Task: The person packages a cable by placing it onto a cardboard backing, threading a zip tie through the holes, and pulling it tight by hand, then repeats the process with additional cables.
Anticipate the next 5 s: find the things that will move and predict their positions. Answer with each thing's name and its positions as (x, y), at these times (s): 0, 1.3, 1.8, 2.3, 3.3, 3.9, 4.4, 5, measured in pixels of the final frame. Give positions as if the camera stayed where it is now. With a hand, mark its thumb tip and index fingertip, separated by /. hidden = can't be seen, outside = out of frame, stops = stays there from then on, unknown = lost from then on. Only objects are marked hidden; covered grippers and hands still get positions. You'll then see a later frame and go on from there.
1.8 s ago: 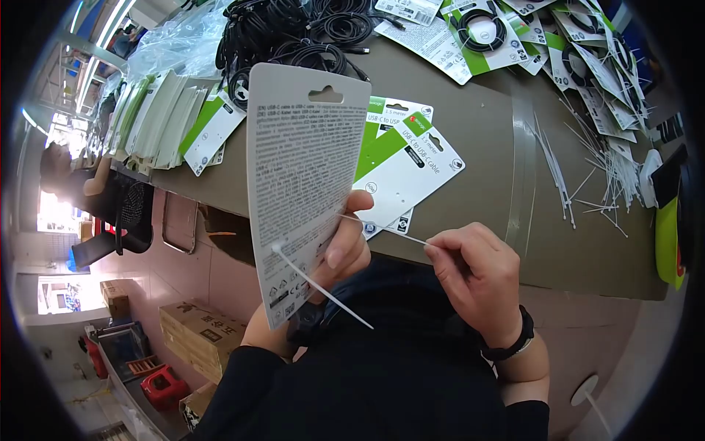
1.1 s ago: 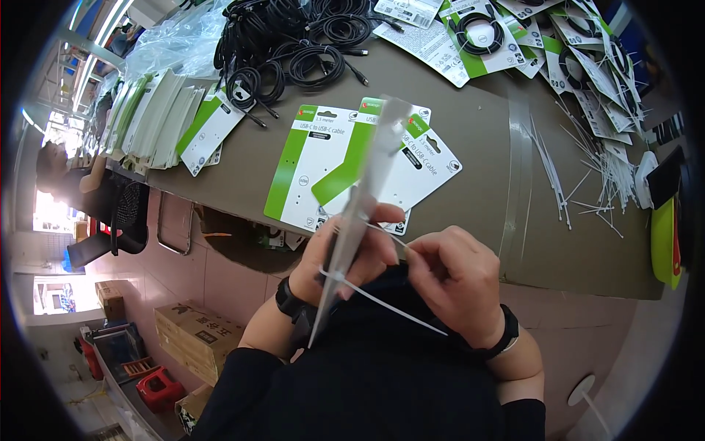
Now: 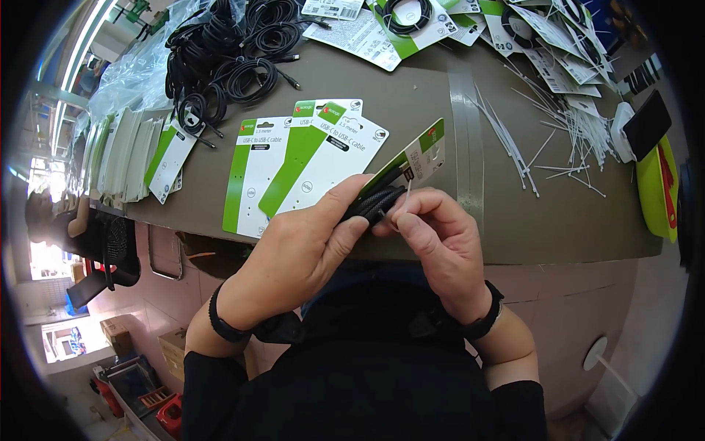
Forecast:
green and white backing card: (399, 171) (409, 208) (410, 210) (413, 201) (380, 210) (372, 214) (366, 215) (363, 212)
coiled black cable: (372, 206) (398, 237) (395, 239) (384, 226) (366, 205) (365, 216) (361, 220) (356, 217)
white zip tie: hidden (377, 195) (375, 196) (374, 192) (376, 232) (368, 241) stops
white zip tie: (407, 201) (403, 241) (402, 241) (399, 248) (358, 177) (358, 190) stops
left hand: (361, 230)/(366, 176) (389, 257)/(388, 216) (389, 258)/(391, 219) (378, 254)/(394, 222) (342, 198)/(345, 172) (340, 205)/(347, 191) (341, 204)/(348, 186) (348, 207)/(348, 178)
right hand: (407, 221)/(398, 213) (416, 255)/(422, 261) (409, 251)/(419, 259) (424, 242)/(441, 239) (397, 172)/(387, 157) (388, 180)/(379, 167) (384, 211)/(382, 195) (385, 199)/(380, 183)

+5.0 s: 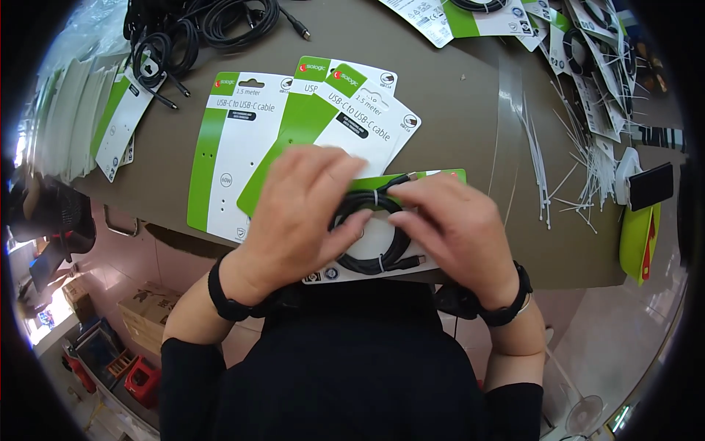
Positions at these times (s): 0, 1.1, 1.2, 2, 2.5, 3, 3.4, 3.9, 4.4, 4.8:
green and white backing card: (380, 226) (403, 177) (408, 179) (393, 227) (409, 234) (386, 240) (382, 241) (377, 238) (468, 314) (472, 294)
coiled black cable: (371, 232) (394, 216) (396, 218) (397, 220) (401, 227) (378, 245) (376, 244) (371, 236) (428, 340) (434, 325)
white zip tie: (381, 263) hidden hidden hidden hidden (379, 273) (377, 274) (382, 266) (450, 367) (460, 349)
white zip tie: (376, 198) (366, 197) (368, 200) hidden hidden (379, 208) (378, 212) (383, 202) (417, 304) (414, 293)
left hand: (358, 212)/(367, 180) (372, 228)/(378, 202) (372, 230)/(378, 203) (373, 187)/(373, 180) (381, 197)/(381, 193) (349, 220)/(369, 201) (342, 228)/(367, 203) (346, 214)/(349, 182) (411, 348)/(419, 306) (405, 335)/(421, 289)
right hand: (409, 212)/(408, 193) (362, 252)/(375, 237) (362, 253)/(375, 238) (435, 193)/(416, 179) (436, 190)/(424, 181) (419, 211)/(413, 200) (413, 217)/(410, 202) (400, 224)/(409, 204) (512, 264)/(470, 224) (477, 248)/(428, 214)

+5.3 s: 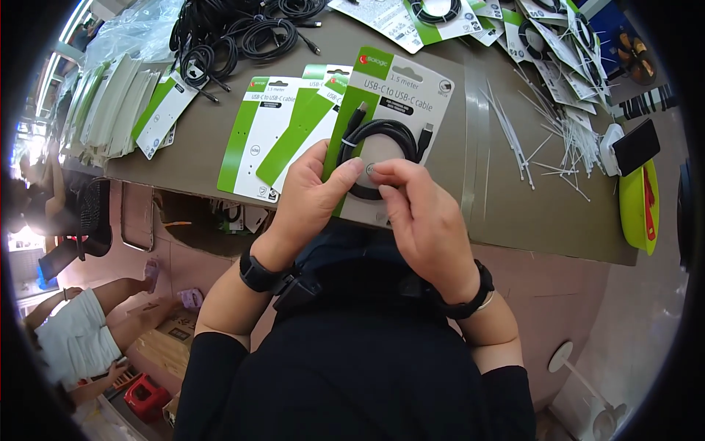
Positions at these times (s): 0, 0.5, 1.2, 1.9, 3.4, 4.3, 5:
green and white backing card: (388, 138) (388, 138) (390, 149) (444, 185) (283, 123) (336, 89) (307, 113)
coiled black cable: (379, 158) (378, 166) (376, 180) (418, 225) hidden (318, 106) (282, 121)
white zip tie: (425, 206) (409, 168) (411, 183) (457, 239) (266, 95) (343, 79) (358, 108)
white zip tie: (348, 143) (349, 150) (354, 157) (391, 193) hidden (293, 96) (360, 141)
white zip tie: hidden hidden hidden hidden (506, 128) (527, 93) (348, 183)
left hand: (357, 157)/(360, 139) (358, 157)/(363, 141) (355, 169)/(362, 156) (379, 232)/(401, 204) (312, 138)/(316, 157) (278, 111)/(314, 90) (270, 139)/(323, 140)
right hand: (389, 186)/(386, 170) (409, 167)/(413, 145) (414, 154)/(409, 139) (457, 186)/(411, 171) (523, 159)/(527, 145) (527, 130)/(521, 128) (398, 193)/(399, 189)

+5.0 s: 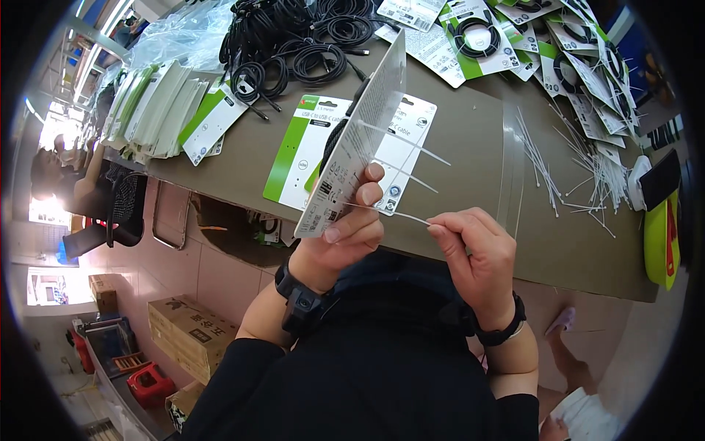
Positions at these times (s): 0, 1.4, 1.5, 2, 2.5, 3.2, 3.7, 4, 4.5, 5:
green and white backing card: (358, 143) (407, 115) (411, 124) (489, 264) (388, 105) (416, 149) (416, 149) (357, 146) (417, 154) (563, 6)
coiled black cable: (334, 149) (418, 165) (420, 170) (414, 166) (408, 162) (414, 177) (416, 176) (414, 176) (411, 176) (566, 1)
white zip tie: (405, 142) (458, 153) (459, 157) (388, 219) (456, 153) (451, 162) (451, 165) (448, 165) (443, 166) hidden
white zip tie: (405, 174) (377, 177) (381, 187) (459, 145) (358, 172) (371, 163) (377, 167) (381, 164) (387, 159) hidden
white zip tie: (391, 213) (446, 214) (434, 199) (428, 206) (420, 213) (406, 225) (413, 222) (408, 219) (400, 215) hidden
left hand: (321, 164)/(371, 170) (398, 200)/(379, 156) (401, 206)/(378, 162) (416, 230)/(408, 204) (394, 211)/(380, 162) (379, 199)/(393, 156) (383, 193)/(397, 160) (353, 168)/(397, 180) (371, 172)/(393, 164) (387, 217)/(376, 176)
right hand: (436, 226)/(438, 221) (444, 226)/(446, 227) (440, 220)/(442, 224) (468, 218)/(462, 222) (475, 208)/(473, 186) (460, 207)/(469, 187) (438, 222)/(442, 207) (457, 229)/(474, 185) (440, 253)/(438, 201) (611, 44)/(601, 28)

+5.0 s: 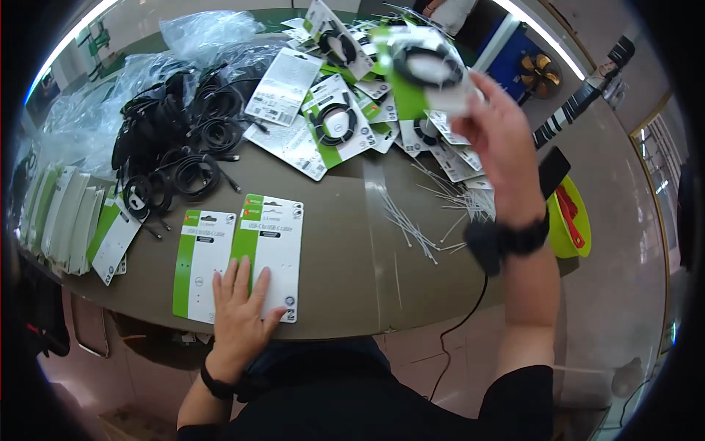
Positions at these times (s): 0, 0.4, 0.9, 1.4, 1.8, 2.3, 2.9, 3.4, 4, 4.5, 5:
green and white backing card: (424, 68) (348, 43) (348, 43) (348, 43) (348, 43) hidden hidden hidden hidden hidden hidden
coiled black cable: (426, 66) (345, 50) (345, 50) (345, 50) (345, 50) hidden hidden hidden hidden hidden hidden
green and white backing card: (270, 259) (311, 276) (311, 276) (306, 280) (306, 280) (306, 280) (306, 280) (308, 281) (324, 244) (259, 234) (256, 242)
coiled black cable: (217, 135) (217, 135) (227, 138) (257, 239) (249, 281) (314, 313) (320, 292) (310, 288) (311, 271) (222, 271) (212, 264)
white zip tie: hidden hidden hidden hidden hidden hidden hidden hidden hidden (401, 269) (396, 229)
left hand: (283, 308)/(264, 274) (303, 328)/(296, 296) (306, 325)/(300, 302) (284, 309)/(278, 290) (238, 283)/(258, 272) (269, 282)/(298, 273) (303, 274)/(310, 262) (295, 270)/(299, 259) (317, 301)/(317, 270) (238, 290)/(235, 262) (227, 283)/(224, 252)
right hand: (468, 100)/(462, 83) (316, 131)/(317, 120) (251, 149)/(244, 140) (333, 229)/(309, 214) (324, 297)/(313, 275) (347, 267)/(315, 266) (347, 272)/(333, 262) (335, 271)/(328, 256) (319, 262)/(323, 245) (406, 240)/(410, 229) (400, 230)/(398, 222)

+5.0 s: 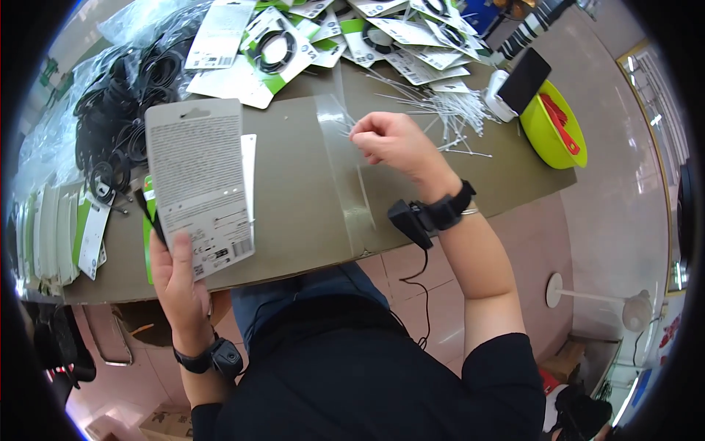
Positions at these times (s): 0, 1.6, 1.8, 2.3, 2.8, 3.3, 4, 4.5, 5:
green and white backing card: (202, 187) (206, 177) (264, 196) (218, 194) (183, 188) (177, 198) (188, 209) (174, 227) hidden
coiled black cable: (154, 218) (164, 227) (221, 221) (163, 226) (135, 225) (130, 237) (138, 249) (133, 269) hidden
white zip tie: (355, 143) (233, 232) (231, 212) (201, 223) (186, 217) (179, 228) (188, 240) (180, 261) hidden
pile of white zip ties: (457, 110) (457, 110) (457, 110) (446, 115) (422, 135) (424, 146) (402, 130) stops
left hand: (179, 237)/(173, 207) (190, 243)/(179, 214) (221, 250)/(216, 217) (183, 248)/(174, 216) (156, 244)/(152, 215) (153, 258)/(146, 228) (160, 269)/(153, 239) (157, 287)/(148, 256) unknown
right hand: (358, 143)/(357, 136) (286, 257)/(286, 254) (275, 240)/(275, 235) (451, 81)/(473, 68) (453, 140)/(456, 113) (409, 116)/(408, 94) (373, 202)/(355, 178) (372, 83)/(391, 72) (383, 77)/(400, 63)

